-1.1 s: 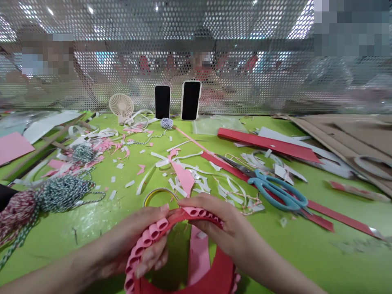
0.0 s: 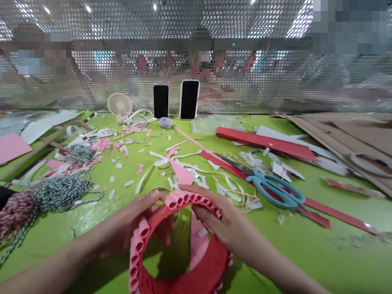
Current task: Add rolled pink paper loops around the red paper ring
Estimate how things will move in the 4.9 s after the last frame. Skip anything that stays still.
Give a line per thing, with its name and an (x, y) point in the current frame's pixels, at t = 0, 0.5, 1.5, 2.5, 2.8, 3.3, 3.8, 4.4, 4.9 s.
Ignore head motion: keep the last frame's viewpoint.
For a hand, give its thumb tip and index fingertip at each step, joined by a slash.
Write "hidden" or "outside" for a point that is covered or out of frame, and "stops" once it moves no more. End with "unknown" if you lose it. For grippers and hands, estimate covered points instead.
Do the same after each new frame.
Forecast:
red paper ring with pink loops: (180, 249) (175, 266) (180, 244) (184, 238) (184, 239) (186, 239) (185, 226) (184, 236) (182, 243)
left hand: (165, 195)/(173, 226) (178, 207)/(179, 229) (173, 198)/(174, 180) (171, 200)/(176, 182) (168, 196)/(173, 181) (175, 203)/(176, 183) (168, 195)/(165, 174) (165, 196)/(167, 176) (173, 205)/(178, 183)
right hand: (190, 204)/(176, 188) (176, 217)/(159, 207) (185, 197)/(173, 181) (190, 192)/(177, 178) (188, 194)/(178, 177) (191, 194)/(176, 180) (195, 189)/(188, 169) (191, 193)/(183, 171) (189, 196)/(175, 184)

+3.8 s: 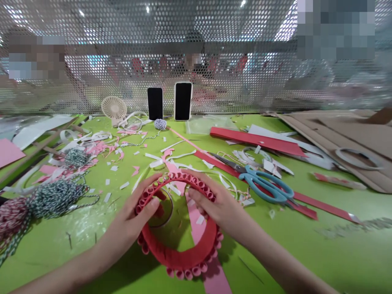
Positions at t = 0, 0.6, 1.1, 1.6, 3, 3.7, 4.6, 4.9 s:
red paper ring with pink loops: (179, 225) (179, 235) (176, 242) (179, 227) (179, 239) (183, 234) (178, 222) (180, 227)
left hand: (162, 195)/(160, 175) (159, 197)/(162, 177) (167, 205)/(172, 183) (160, 197)/(164, 181) (163, 199)/(169, 183) (162, 200)/(166, 178) (159, 194)/(161, 175) (168, 202)/(166, 179)
right hand: (188, 189)/(182, 169) (184, 192)/(177, 171) (182, 195)/(169, 184) (187, 192)/(179, 174) (185, 196)/(177, 174) (190, 188)/(178, 173) (188, 189)/(186, 163) (191, 185)/(180, 171)

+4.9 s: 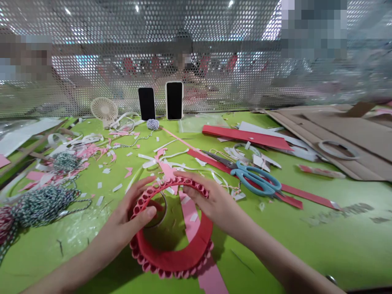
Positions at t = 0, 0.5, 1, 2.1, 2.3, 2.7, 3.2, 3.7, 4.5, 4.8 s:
red paper ring with pink loops: (171, 227) (168, 218) (175, 232) (176, 229) (169, 211) (169, 218) (168, 218) (167, 219) (131, 180) (123, 170)
thin roll of double-sided tape: (149, 208) (149, 208) (149, 208) (149, 208) (149, 208) (149, 208) (149, 208) (149, 208) (151, 210) (155, 197)
left hand: (158, 203)/(157, 180) (149, 197)/(147, 173) (157, 206)/(157, 180) (155, 201)/(155, 180) (144, 194)/(143, 174) (155, 204)/(151, 176) (147, 194)/(144, 174) (148, 199)/(144, 174) unknown
right hand: (182, 185)/(171, 171) (177, 193)/(177, 162) (181, 189)/(166, 179) (181, 185)/(170, 173) (184, 184)/(179, 162) (183, 184)/(173, 166) (179, 186)/(177, 162) (185, 183)/(174, 173) (170, 220)/(164, 222) (182, 197)/(168, 193)

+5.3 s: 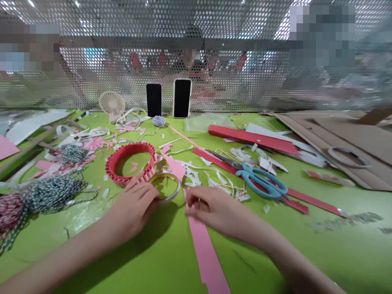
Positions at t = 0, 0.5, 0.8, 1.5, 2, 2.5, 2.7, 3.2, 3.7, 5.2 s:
thin roll of double-sided tape: (164, 187) (167, 190) (160, 199) (158, 201) (150, 194) (160, 209) stops
long pink paper strip: (209, 261) (209, 261) (209, 261) (209, 261) (209, 261) (209, 261) (209, 261) (199, 240) (186, 239) (187, 251)
short pink paper strip: (197, 230) (194, 204) (195, 196) stops
small piece of white double-sided tape: hidden hidden hidden (173, 214) (174, 247) (193, 163) (186, 170) (179, 175) (187, 162) (169, 212)
left hand: (155, 200)/(159, 205) (159, 206)/(166, 209) (167, 216)/(177, 214) (167, 213)/(170, 223) (154, 211)/(159, 224) (168, 229)/(167, 232) (178, 252)/(183, 238) (185, 288)/(204, 258) (171, 212)/(171, 204) (174, 214)/(175, 218)
right hand: (190, 212)/(191, 213) (194, 198)/(191, 199) (179, 204)/(169, 186) (179, 215)/(182, 224) (188, 241)/(186, 263) (199, 192)/(190, 163) (194, 207)/(185, 168) (193, 206)/(179, 173) (183, 198)/(183, 165) (172, 205)/(178, 208)

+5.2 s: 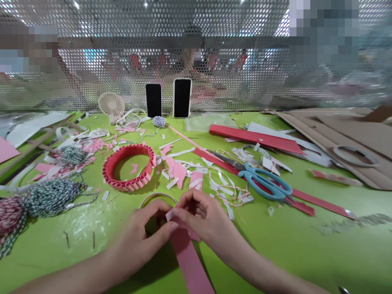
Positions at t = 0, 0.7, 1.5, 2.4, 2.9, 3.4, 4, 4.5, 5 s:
long pink paper strip: (189, 257) (176, 257) (176, 250) (179, 256) (181, 258) (177, 256) (173, 254) (180, 256) (177, 258)
small piece of white double-sided tape: (170, 216) (171, 215) (177, 206) (170, 213) hidden hidden (167, 213) hidden hidden
left hand: (174, 218)/(176, 221) (167, 215)/(166, 228) (170, 212)/(168, 216) (165, 217)/(167, 227) (166, 221)/(166, 231) (166, 216)/(165, 228) (161, 214)/(162, 224) (163, 217)/(165, 227) (164, 219)/(166, 230)
right hand: (173, 209)/(179, 211) (172, 214)/(172, 218) (181, 209)/(181, 212) (177, 213)/(169, 218) (176, 215)/(169, 226) (177, 215)/(168, 220) (177, 218)/(164, 216) (175, 217)/(168, 221) (177, 216)/(173, 226)

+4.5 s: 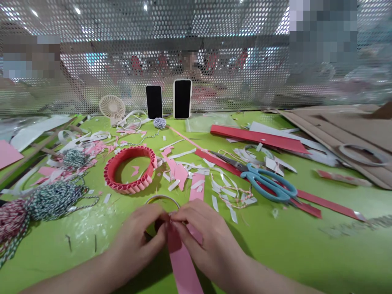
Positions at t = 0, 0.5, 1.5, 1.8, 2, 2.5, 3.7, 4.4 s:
long pink paper strip: (182, 261) (179, 262) (178, 242) (181, 243) (184, 243) (194, 244) (173, 202) (185, 241)
left hand: (164, 220)/(167, 230) (165, 222)/(168, 233) (157, 203)/(151, 214) (165, 208)/(157, 219) (167, 208)/(159, 219) (174, 214)/(161, 227) (143, 187)/(148, 190) (157, 203)/(168, 199)
right hand: (176, 220)/(169, 224) (178, 219)/(175, 229) (199, 188)/(195, 194) (175, 212)/(167, 189) (176, 212)/(168, 189) (180, 215)/(165, 196) (181, 206)/(180, 196) (187, 194)/(190, 200)

